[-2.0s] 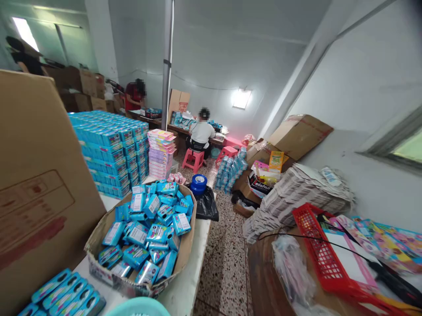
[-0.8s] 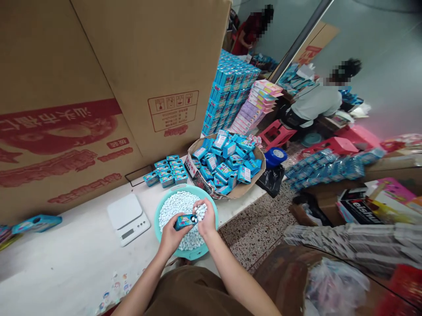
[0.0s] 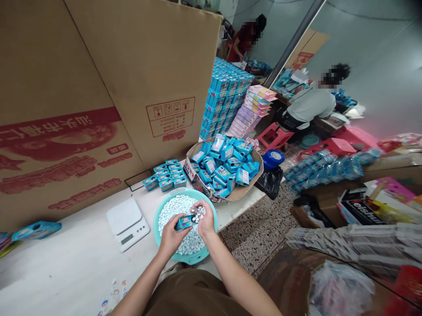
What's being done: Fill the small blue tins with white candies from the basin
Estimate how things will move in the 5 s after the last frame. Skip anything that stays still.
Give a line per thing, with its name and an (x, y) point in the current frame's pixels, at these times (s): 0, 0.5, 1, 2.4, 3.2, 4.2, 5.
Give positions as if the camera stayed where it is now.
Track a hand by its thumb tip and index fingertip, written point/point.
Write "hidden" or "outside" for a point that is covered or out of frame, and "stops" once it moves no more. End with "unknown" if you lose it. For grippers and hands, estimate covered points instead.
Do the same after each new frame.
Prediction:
small blue tin: (185, 222) (183, 220) (182, 217) (165, 231) (171, 234) (183, 232) (185, 227)
left hand: (191, 226)/(187, 216) (188, 225)/(183, 215) (187, 223)/(182, 213) (170, 232)/(161, 228) (175, 237)/(169, 230) (188, 238)/(186, 225) (191, 234)/(187, 223)
right hand: (202, 200)/(197, 206) (200, 199)/(197, 210) (202, 197)/(190, 208) (188, 206)/(188, 201) (193, 206)/(193, 212) (200, 205)/(197, 214) (199, 203)/(197, 213)

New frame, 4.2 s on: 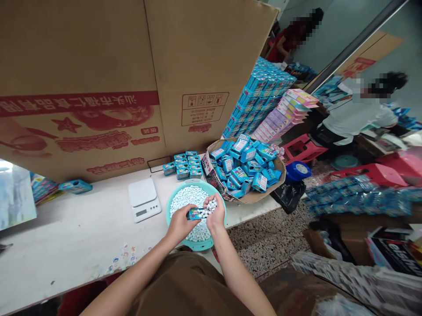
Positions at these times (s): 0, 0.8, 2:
small blue tin: (195, 214) (198, 210) (202, 200)
left hand: (199, 221)/(199, 209) (203, 218)/(200, 208) (204, 212)/(201, 203)
right hand: (217, 194)/(212, 201) (216, 191)/(212, 200) (227, 186)/(213, 187)

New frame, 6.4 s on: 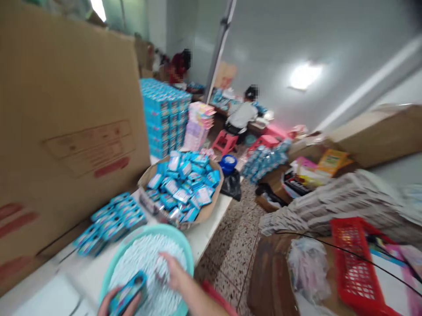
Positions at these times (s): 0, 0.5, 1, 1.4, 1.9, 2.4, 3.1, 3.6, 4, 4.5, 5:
small blue tin: (128, 293) outside outside outside outside outside (136, 314) outside outside outside outside
handful of white candies: hidden (164, 280) (159, 293) (154, 296) (154, 297) (150, 303) hidden hidden hidden hidden hidden
handful of white candies: hidden hidden hidden hidden hidden hidden hidden hidden hidden (162, 277) (157, 293)
left hand: (138, 279)/(128, 272) outside/(136, 309) outside/(141, 306) outside/(140, 305) outside/(138, 308) outside/(140, 308) outside/(131, 309) outside outside/(113, 314) outside outside/(139, 315)
right hand: (160, 249)/(156, 265) (166, 259)/(166, 267) (162, 269)/(160, 279) (155, 274)/(153, 283) (157, 269)/(154, 283) (158, 266)/(150, 290) (165, 260)/(151, 279) (148, 264)/(148, 255) (140, 286)/(146, 279) (161, 258)/(159, 266) (161, 263)/(158, 279)

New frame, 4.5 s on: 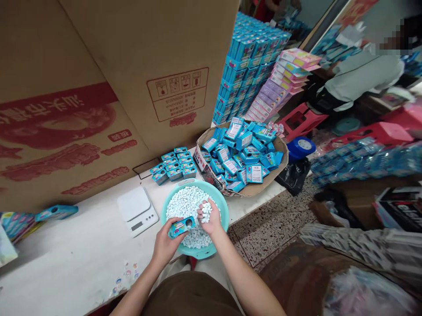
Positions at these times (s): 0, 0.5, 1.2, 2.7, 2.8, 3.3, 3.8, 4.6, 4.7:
small blue tin: (182, 227) (190, 233) (193, 232) (189, 227) (189, 223) (186, 214) (187, 211) (193, 221) (193, 221)
handful of white candies: (206, 212) (207, 220) (206, 224) hidden hidden hidden hidden hidden hidden
left hand: (185, 231)/(181, 221) (193, 238)/(191, 225) (197, 237)/(194, 223) (194, 232)/(188, 222) (193, 228)/(189, 219) (189, 218)/(186, 209) (187, 215)/(186, 206) (195, 225)/(193, 214) (194, 226)/(192, 215)
right hand: (207, 199)/(205, 204) (214, 202)/(209, 212) (211, 207)/(206, 215) (215, 203)/(206, 209) (214, 202)/(206, 207) (191, 226)/(198, 223) (208, 201)/(206, 208) (219, 195)/(215, 212) (223, 194)/(219, 212)

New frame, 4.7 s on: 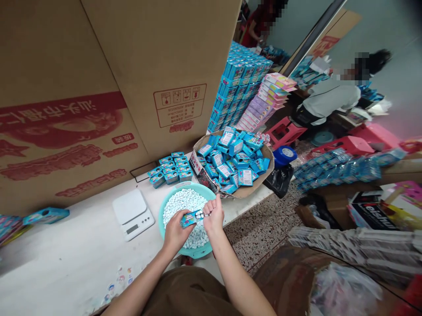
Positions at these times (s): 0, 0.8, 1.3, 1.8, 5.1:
small blue tin: (192, 219) (190, 218) (189, 217) (190, 219) (155, 177)
handful of white candies: (205, 213) (215, 224) (213, 222) (212, 221) hidden
left hand: (193, 223)/(191, 213) (190, 220)/(187, 213) (187, 222)/(189, 212) (193, 224)/(191, 214) (176, 248)/(165, 238)
right hand: (220, 193)/(216, 209) (224, 204)/(220, 216) (219, 204)/(217, 215) (218, 204)/(215, 214) (190, 248)/(186, 228)

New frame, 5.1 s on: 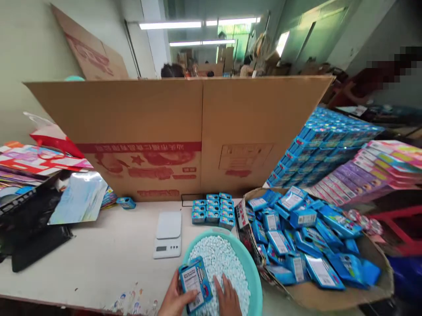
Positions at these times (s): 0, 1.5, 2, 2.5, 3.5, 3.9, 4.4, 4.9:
small blue tin: (195, 284) (196, 284) (205, 289) (203, 291) (232, 283) (229, 279) (233, 282) (231, 285)
handful of white candies: hidden hidden (238, 275) (244, 282) (246, 262) (243, 263) (246, 265) (246, 269)
left hand: (197, 289)/(191, 269) (198, 285)/(193, 274) (204, 283)/(209, 271) (188, 266)/(209, 256) (238, 293)/(229, 273) (236, 287)/(227, 271) (242, 292)/(231, 272) (242, 296)/(231, 275)

